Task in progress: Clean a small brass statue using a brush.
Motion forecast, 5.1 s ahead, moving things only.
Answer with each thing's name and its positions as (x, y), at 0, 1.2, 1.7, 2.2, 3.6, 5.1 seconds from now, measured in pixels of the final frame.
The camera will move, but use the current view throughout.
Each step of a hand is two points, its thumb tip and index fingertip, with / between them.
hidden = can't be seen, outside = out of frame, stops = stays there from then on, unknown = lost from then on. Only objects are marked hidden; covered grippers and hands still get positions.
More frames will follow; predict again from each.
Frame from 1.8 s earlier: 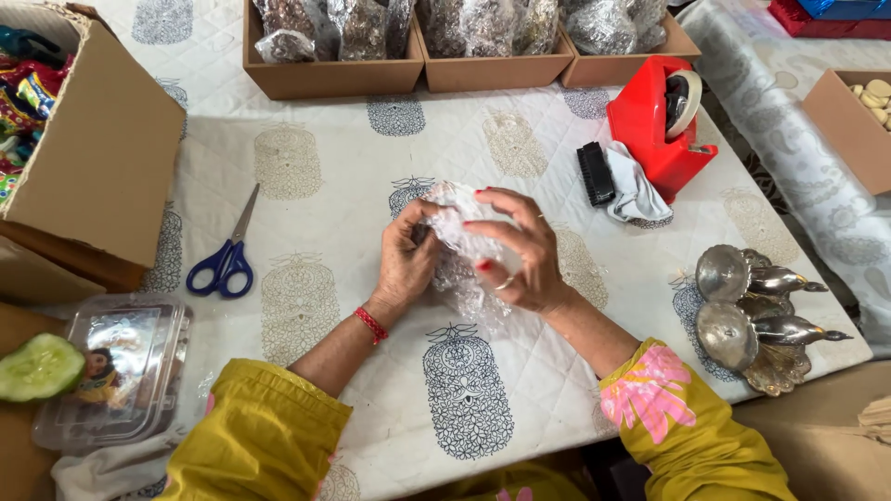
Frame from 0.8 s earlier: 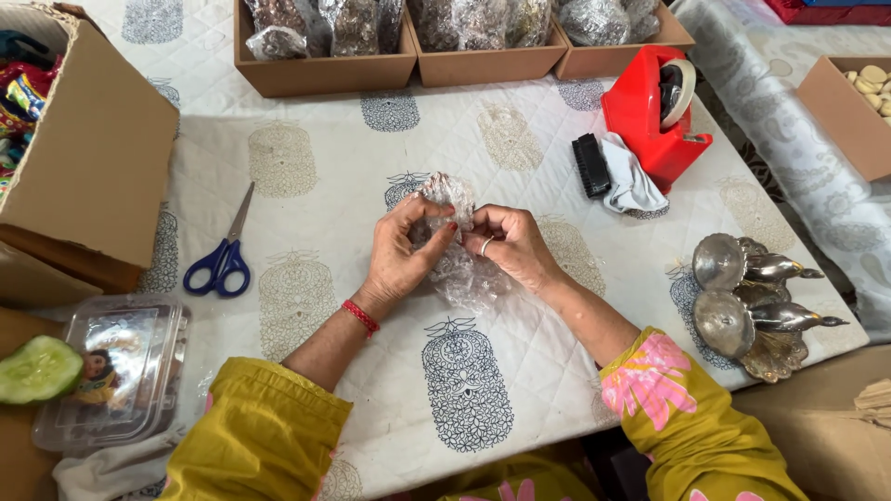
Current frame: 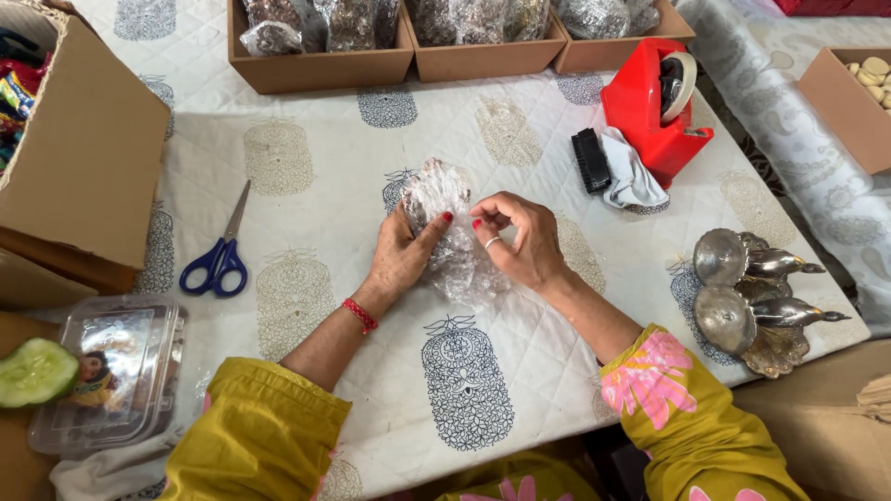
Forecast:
left hand: (449, 216)/(441, 206) (447, 216)/(443, 202) (447, 217)/(440, 204) (446, 217)/(434, 231) (433, 213)/(418, 219) (433, 213)/(419, 196)
right hand: (479, 223)/(476, 216) (515, 181)/(516, 184) (536, 177)/(544, 181) (513, 205)/(518, 202) (686, 117)/(694, 124) (683, 123)/(686, 124)

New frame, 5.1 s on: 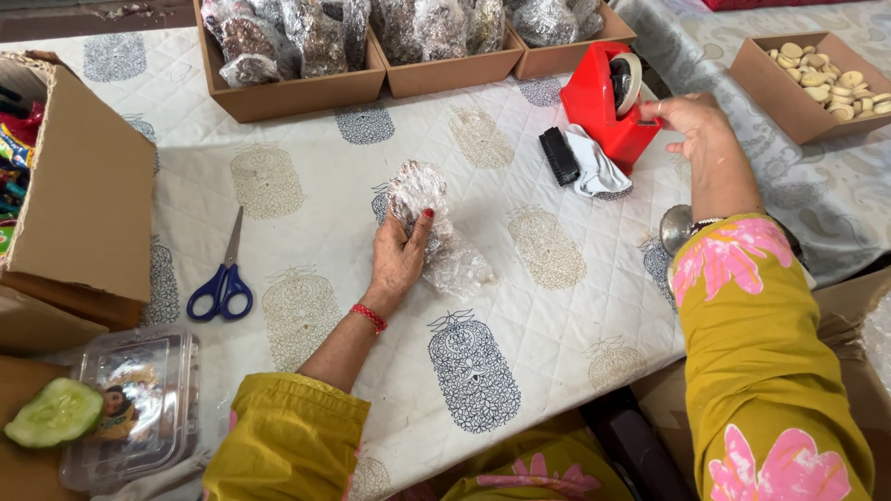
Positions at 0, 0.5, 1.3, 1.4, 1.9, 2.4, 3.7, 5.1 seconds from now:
bubble-wrapped small statue: (427, 223) (427, 219) (424, 221) (424, 220) (428, 222) (429, 220) (425, 218) (411, 216)
left hand: (430, 212)/(413, 198) (429, 211)/(414, 206) (428, 213)/(412, 209) (428, 213)/(410, 210) (429, 212)/(416, 203) (430, 211)/(417, 205) (424, 215)/(408, 209) (407, 205)/(402, 210)
right hand: (646, 106)/(648, 108) (651, 114)/(654, 116) (640, 134)/(641, 139) (639, 132)/(639, 140) (640, 132)/(637, 141) (643, 132)/(643, 139) (439, 229)/(440, 231) (472, 208)/(462, 199)

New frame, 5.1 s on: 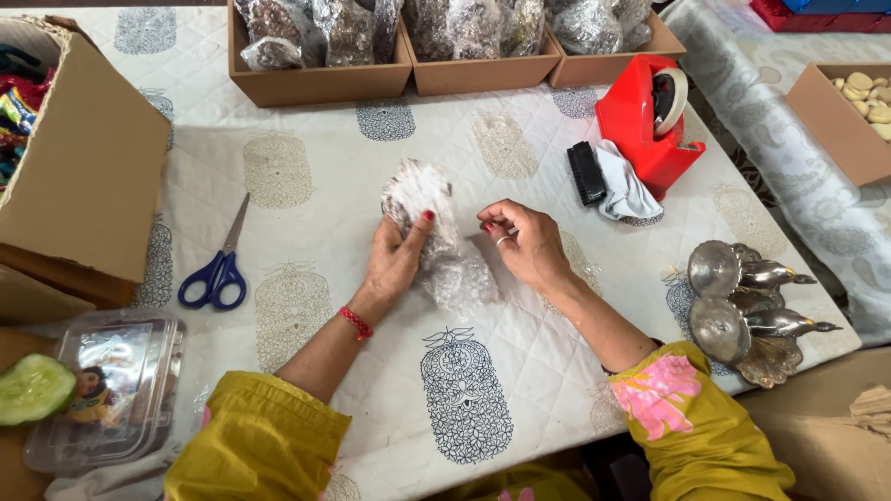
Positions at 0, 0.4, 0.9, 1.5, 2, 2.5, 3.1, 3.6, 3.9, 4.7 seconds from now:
bubble-wrapped small statue: (430, 227) (419, 229) (441, 233) (430, 234) (435, 229) (438, 223) (450, 219) (447, 220) (453, 221) (428, 211)
left hand: (427, 216)/(422, 220) (392, 195)/(402, 189) (439, 220)/(442, 226) (422, 213)/(421, 213) (442, 226)/(435, 220) (448, 230)/(439, 214) (460, 249)/(448, 215) (451, 236)/(446, 214) (451, 243)/(452, 219) (436, 221)/(423, 199)
right hand: (494, 226)/(485, 216) (459, 276)/(448, 224) (465, 263)/(475, 237) (472, 263)/(444, 246) (473, 268)/(460, 254) (475, 255)/(468, 243) (467, 253)/(473, 238) (468, 243)/(470, 235) (464, 243)/(482, 211) (460, 237)/(464, 200)

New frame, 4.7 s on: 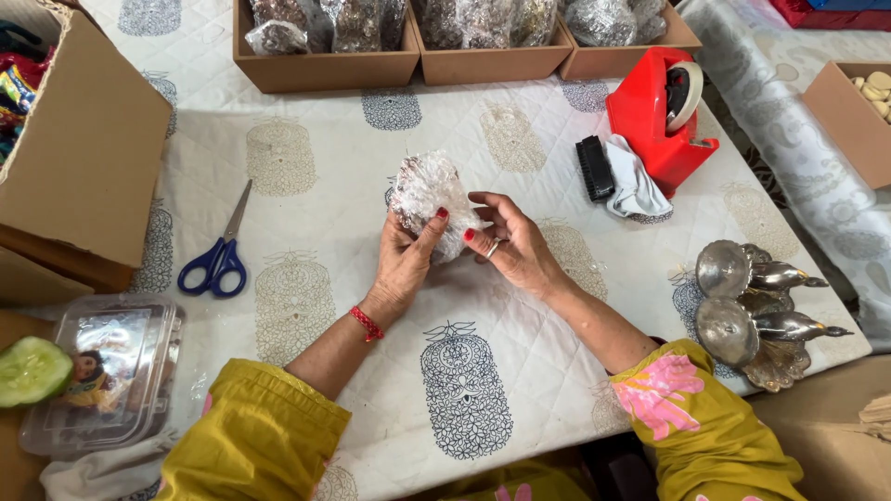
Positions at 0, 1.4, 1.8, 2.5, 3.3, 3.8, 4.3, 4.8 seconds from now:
bubble-wrapped small statue: (434, 207) (462, 220) (465, 223) (464, 224) (465, 230) stops
left hand: (442, 217)/(429, 195) (463, 236)/(447, 216) (465, 236)/(451, 224) (464, 234)/(451, 220) (460, 237)/(438, 216) (461, 241)/(439, 218) (459, 243)/(439, 225) (460, 245)/(442, 233)
right hand: (466, 235)/(471, 197) (472, 230)/(489, 184) (474, 228)/(489, 182) (473, 228)/(491, 184) (535, 193)/(542, 199) (576, 163)/(582, 169) (685, 134)/(689, 141) (683, 136)/(686, 139)

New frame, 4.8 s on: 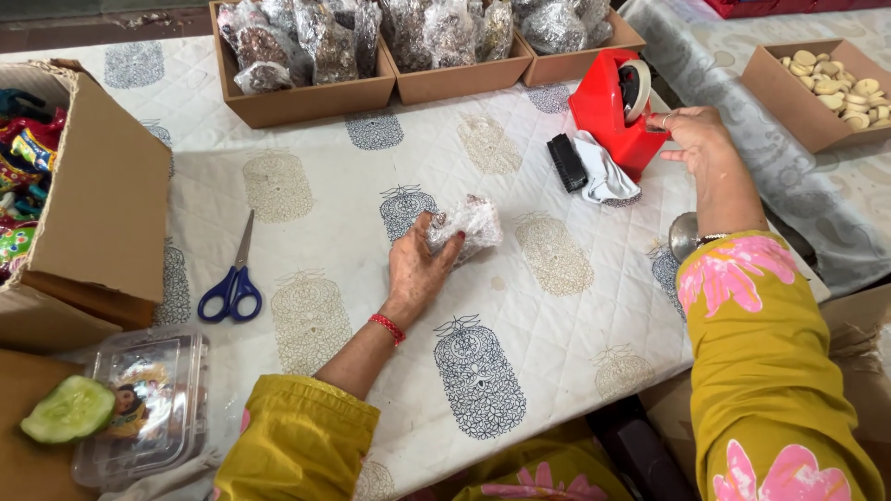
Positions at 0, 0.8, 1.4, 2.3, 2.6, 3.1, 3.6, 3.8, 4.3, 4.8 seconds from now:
left hand: (461, 238)/(443, 230) (460, 238)/(440, 231) (462, 235)/(436, 216) (463, 235)/(434, 213) (463, 237)/(436, 219) stops
right hand: (649, 117)/(652, 120) (661, 117)/(663, 119) (652, 134)/(657, 139) (655, 130)/(655, 139) (659, 131)/(660, 137) (651, 142)/(652, 146) (653, 135)/(652, 144) (654, 137)/(654, 144) stops

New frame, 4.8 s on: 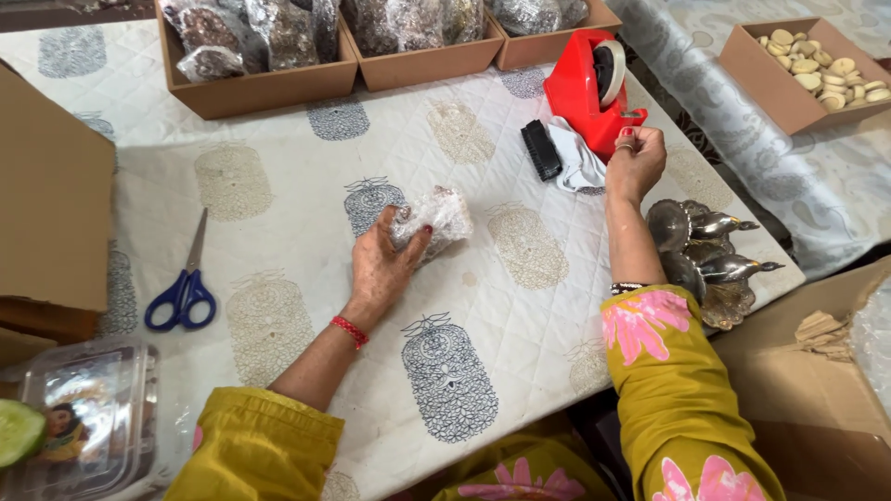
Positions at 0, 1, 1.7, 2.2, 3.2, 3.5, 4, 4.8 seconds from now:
bubble-wrapped small statue: (432, 221) (426, 225) (423, 223) (423, 221) (411, 223) (410, 220) (421, 220) (420, 218)
left hand: (428, 232)/(407, 215) (420, 233)/(405, 226) (419, 229)/(394, 199) (419, 230)/(399, 207) (413, 228)/(385, 212) (414, 230)/(386, 211) (423, 236)/(427, 199) (418, 235)/(417, 213)
right hand: (627, 128)/(626, 135) (622, 133)/(622, 139) (622, 131)/(621, 136) (622, 131)/(622, 137) (442, 218)/(442, 219) (421, 226)/(421, 231) (428, 219)/(427, 228) (431, 226)/(429, 230)

